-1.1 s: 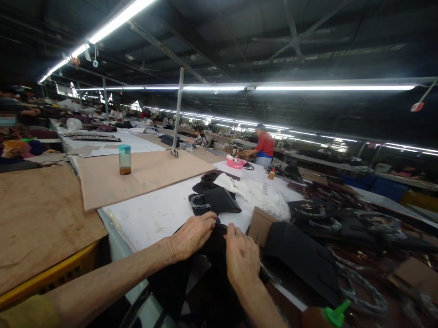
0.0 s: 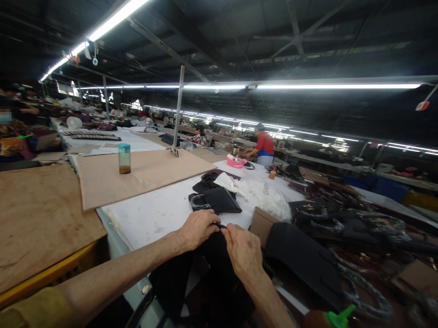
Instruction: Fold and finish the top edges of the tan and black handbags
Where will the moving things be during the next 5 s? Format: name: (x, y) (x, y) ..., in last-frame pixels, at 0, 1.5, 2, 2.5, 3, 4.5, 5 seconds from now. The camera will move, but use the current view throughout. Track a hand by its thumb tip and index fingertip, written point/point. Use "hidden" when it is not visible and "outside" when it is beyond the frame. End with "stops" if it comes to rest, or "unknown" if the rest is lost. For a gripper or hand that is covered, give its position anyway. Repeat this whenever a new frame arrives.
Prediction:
black handbag with wrapped handles: (200, 272) (207, 270) (209, 273) (211, 271) (212, 271) (221, 288) (216, 284)
left hand: (215, 228)/(219, 229) (226, 239)/(230, 230) (235, 237)/(235, 238) (233, 237)/(234, 236) (225, 230)/(229, 229) (212, 243)/(221, 244) (219, 243)/(220, 245)
right hand: (227, 229)/(229, 236) (246, 241)/(247, 253) (240, 243)/(244, 256) (239, 241)/(249, 252) (241, 241)/(249, 253) (264, 266)/(264, 277) (233, 244)/(235, 246)

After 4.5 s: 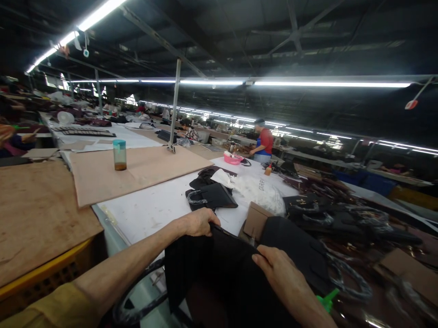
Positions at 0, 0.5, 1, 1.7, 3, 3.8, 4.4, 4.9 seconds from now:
black handbag with wrapped handles: (216, 278) (211, 274) (212, 274) (211, 271) (207, 264) (206, 261) (206, 263) (207, 267)
left hand: (208, 237)/(216, 237) (214, 236)/(216, 238) (217, 235)/(214, 239) (203, 243)/(208, 227) (190, 230)/(195, 221) (188, 228)/(194, 227) (188, 230)/(191, 235) (189, 245)/(199, 239)
right hand: (257, 256)/(256, 266) (227, 237)/(230, 239) (228, 232)/(232, 239) (225, 229)/(227, 236) (228, 229)/(229, 236) (226, 227)/(227, 233) (227, 225)/(226, 230) (227, 225)/(226, 229)

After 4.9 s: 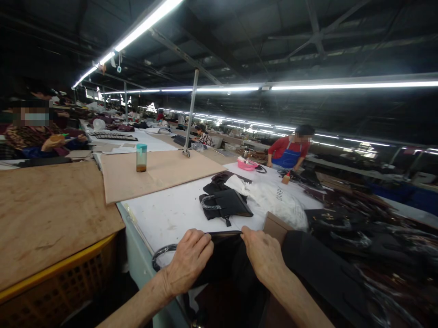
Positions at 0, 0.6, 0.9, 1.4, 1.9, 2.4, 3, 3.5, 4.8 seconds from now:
black handbag with wrapped handles: (224, 277) (225, 275) (226, 273) (224, 272) (226, 276) (227, 277) (226, 278) (225, 281) (234, 288)
left hand: (208, 252)/(217, 247) (206, 230)/(211, 235) (207, 229)/(209, 231) (208, 230)/(213, 229) (211, 232)/(215, 235) (202, 243)/(208, 233) (205, 233)/(206, 239) (206, 233)/(206, 241) (207, 243)/(205, 251)
right hand: (245, 235)/(243, 239) (243, 236)/(245, 244) (242, 233)/(244, 242) (235, 233)/(236, 238) (228, 233)/(233, 240) (221, 234)/(225, 243) (220, 234)/(223, 244) (209, 236)/(212, 244) (262, 254)/(271, 267)

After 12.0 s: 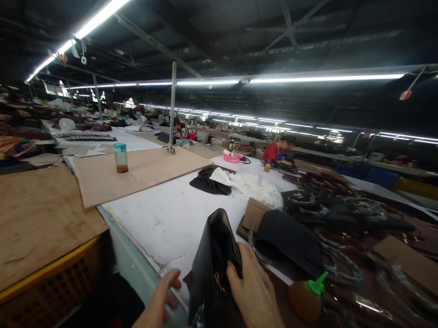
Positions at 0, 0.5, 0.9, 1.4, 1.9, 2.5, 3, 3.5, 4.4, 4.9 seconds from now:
black handbag with wrapped handles: (214, 272) (212, 268) (217, 280) (222, 279) (223, 280) (227, 290) (229, 295) (229, 299) (228, 297) (225, 293)
right hand: (235, 264)/(231, 249) (231, 254)/(223, 244) (246, 262)/(240, 248) (244, 267)/(240, 249) (247, 272)/(243, 251) (253, 270)/(246, 262) (254, 273)/(247, 267) (254, 265)/(250, 267) (253, 257)/(248, 262) (247, 256)/(243, 255)

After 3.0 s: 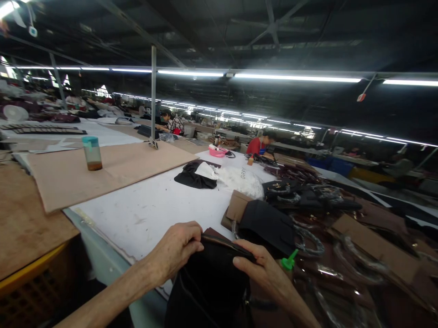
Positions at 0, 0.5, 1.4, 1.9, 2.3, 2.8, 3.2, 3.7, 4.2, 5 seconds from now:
black handbag with wrapped handles: (211, 282) (211, 286) (210, 284) (208, 281) (205, 281) (194, 283) (199, 277) (205, 280) stops
left hand: (200, 243)/(195, 251) (201, 244)/(194, 251) (199, 242)/(196, 249) (196, 241)/(196, 247) (197, 241)/(194, 248) (173, 257)/(190, 237) (183, 234)/(198, 231) (194, 247)/(211, 233) (209, 242)/(214, 239) (211, 244)/(214, 240)
right hand: (234, 259)/(229, 254) (235, 251)/(231, 254) (234, 245)/(229, 250) (229, 244)/(225, 243) (219, 242)/(222, 254) (209, 241)/(211, 249) (221, 242)/(223, 251) (229, 243)/(231, 251) (229, 244)/(231, 252) (220, 236)/(221, 245)

